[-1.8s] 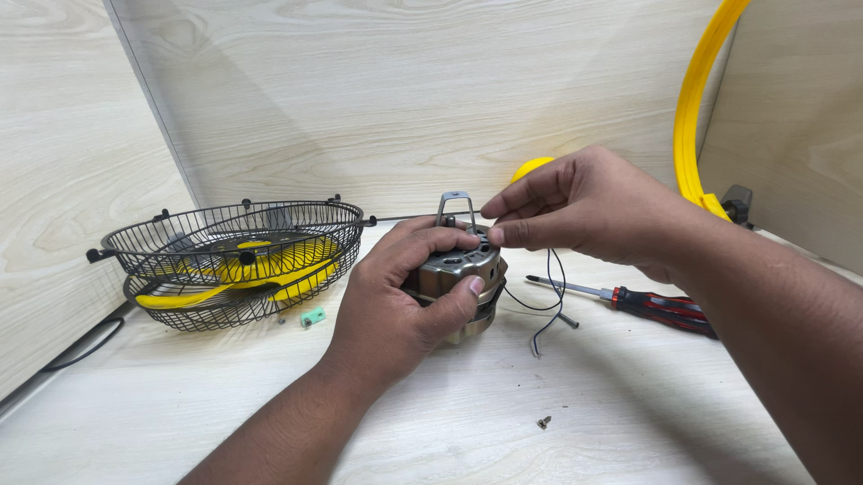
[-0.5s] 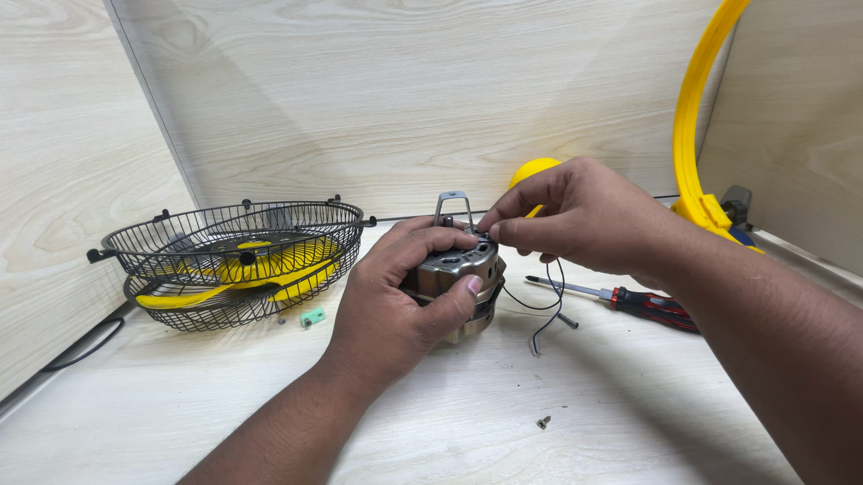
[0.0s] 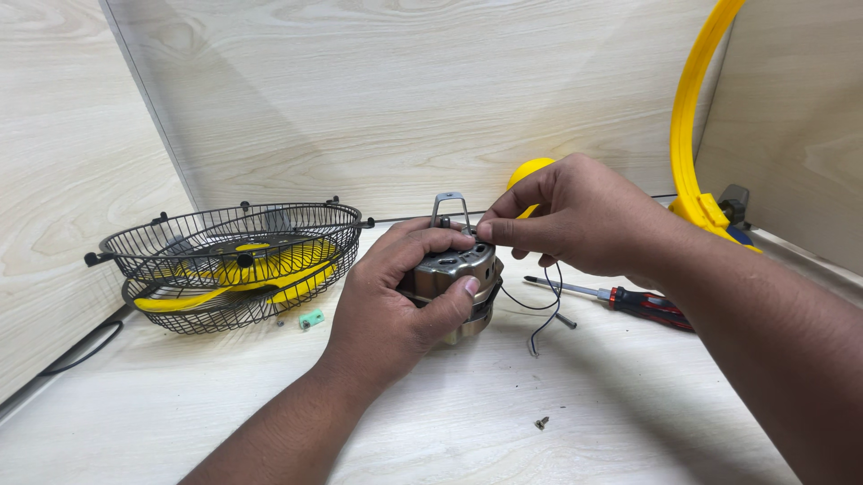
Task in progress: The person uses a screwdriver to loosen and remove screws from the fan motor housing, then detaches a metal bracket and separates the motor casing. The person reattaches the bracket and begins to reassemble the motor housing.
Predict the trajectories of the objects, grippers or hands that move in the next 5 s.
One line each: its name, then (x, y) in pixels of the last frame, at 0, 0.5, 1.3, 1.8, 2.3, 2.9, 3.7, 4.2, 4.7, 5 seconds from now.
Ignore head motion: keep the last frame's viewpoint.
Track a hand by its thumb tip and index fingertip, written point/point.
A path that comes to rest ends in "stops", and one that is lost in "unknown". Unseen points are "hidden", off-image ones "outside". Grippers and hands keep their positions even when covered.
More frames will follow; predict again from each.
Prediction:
metal fan motor: (454, 283) (452, 285) (444, 284) (438, 280) (438, 284) (444, 274) (432, 279) stops
bent metal bracket: (449, 202) (450, 202) (444, 201) (434, 203) (420, 206) (514, 270) (494, 274) (493, 274) stops
red and black screwdriver: (627, 300) (627, 300) (627, 300) (627, 300) (627, 300) (625, 298) (596, 250) (594, 278) (586, 244) (593, 243)
left hand: (477, 288)/(470, 246) (474, 291)/(468, 252) (474, 290)/(438, 188) (472, 289)/(385, 175) (469, 285)/(458, 220) (492, 320)/(453, 204) (473, 327)/(450, 237) (475, 329)/(450, 244) (466, 318)/(446, 239) (467, 318)/(445, 241)
right hand: (476, 232)/(490, 239) (475, 231)/(502, 245) (477, 229)/(491, 234) (464, 226)/(477, 230) (461, 228)/(459, 224) (599, 330)/(589, 275) (585, 261)/(578, 258) (586, 318)/(568, 268) (589, 268)/(582, 236) (591, 263)/(580, 232)

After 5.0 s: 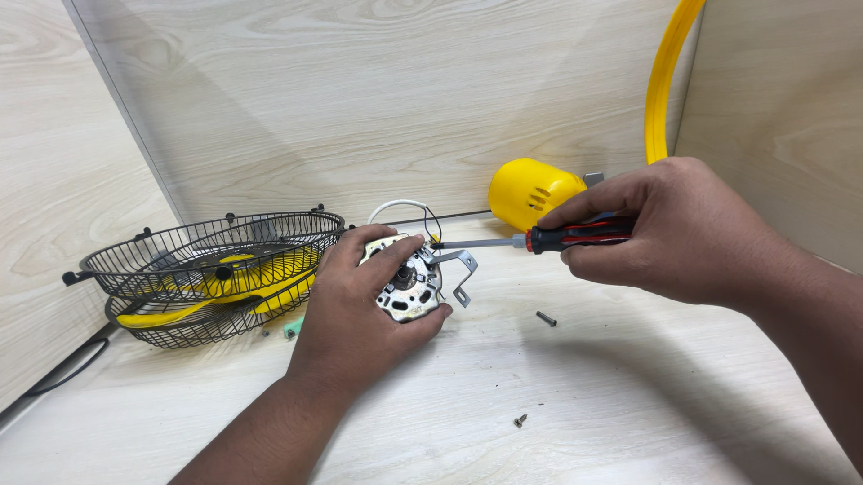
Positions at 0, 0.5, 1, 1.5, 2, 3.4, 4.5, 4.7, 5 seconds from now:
metal fan motor: (406, 280) (412, 285) (412, 284) (420, 291) (422, 295) (418, 295) stops
bent metal bracket: (465, 268) (472, 277) (474, 277) (479, 296) (482, 296) (479, 297) (478, 298) stops
red and black screwdriver: (556, 238) (562, 236) (563, 235) (570, 254) (572, 280) (563, 274) (562, 283) (556, 269) (558, 264)
left hand: (445, 318)/(420, 243) (448, 322)/(430, 248) (448, 324)/(432, 249) (445, 328)/(445, 260) (444, 335)/(450, 260) (440, 334)/(444, 261) (440, 333)/(438, 265) stops
right hand: (563, 258)/(553, 228) (581, 257)/(564, 222) (583, 253)/(558, 220) (607, 264)/(599, 235) (583, 301)/(595, 296) (580, 283)/(625, 302) (574, 307)/(607, 296) (576, 276)/(609, 293) (581, 290)/(603, 270)

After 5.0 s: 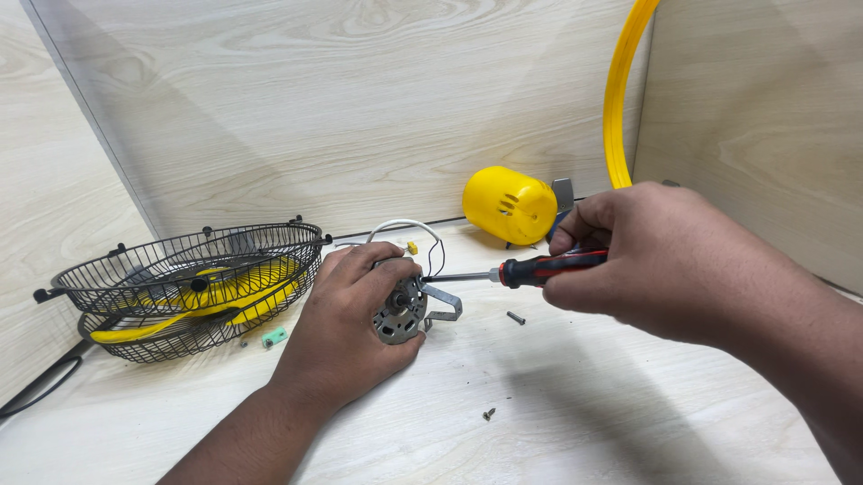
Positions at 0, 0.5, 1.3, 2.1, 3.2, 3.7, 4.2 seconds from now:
red and black screwdriver: (529, 271) (528, 285) (525, 282) (527, 273) (528, 289) (514, 291) (524, 288)
right hand: (553, 295)/(574, 276) (533, 315)/(571, 273) (534, 313)/(571, 294) (546, 300)/(580, 284) (510, 313)/(512, 294) (513, 296)/(532, 305) (498, 306)/(507, 287)

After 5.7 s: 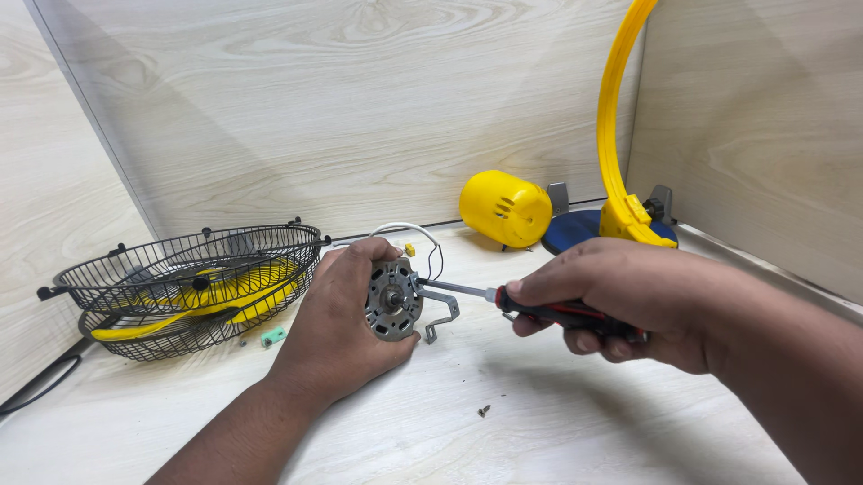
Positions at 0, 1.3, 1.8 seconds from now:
metal fan motor: (391, 298) (368, 265) (365, 265)
bent metal bracket: (448, 309) (395, 244) (377, 246)
red and black screwdriver: (526, 303) (589, 315) (589, 315)
left hand: (416, 337)/(396, 256) (423, 292)/(362, 234) (426, 292)/(338, 217)
right hand: (509, 288)/(527, 321) (404, 258)/(405, 254) (376, 272)/(387, 271)

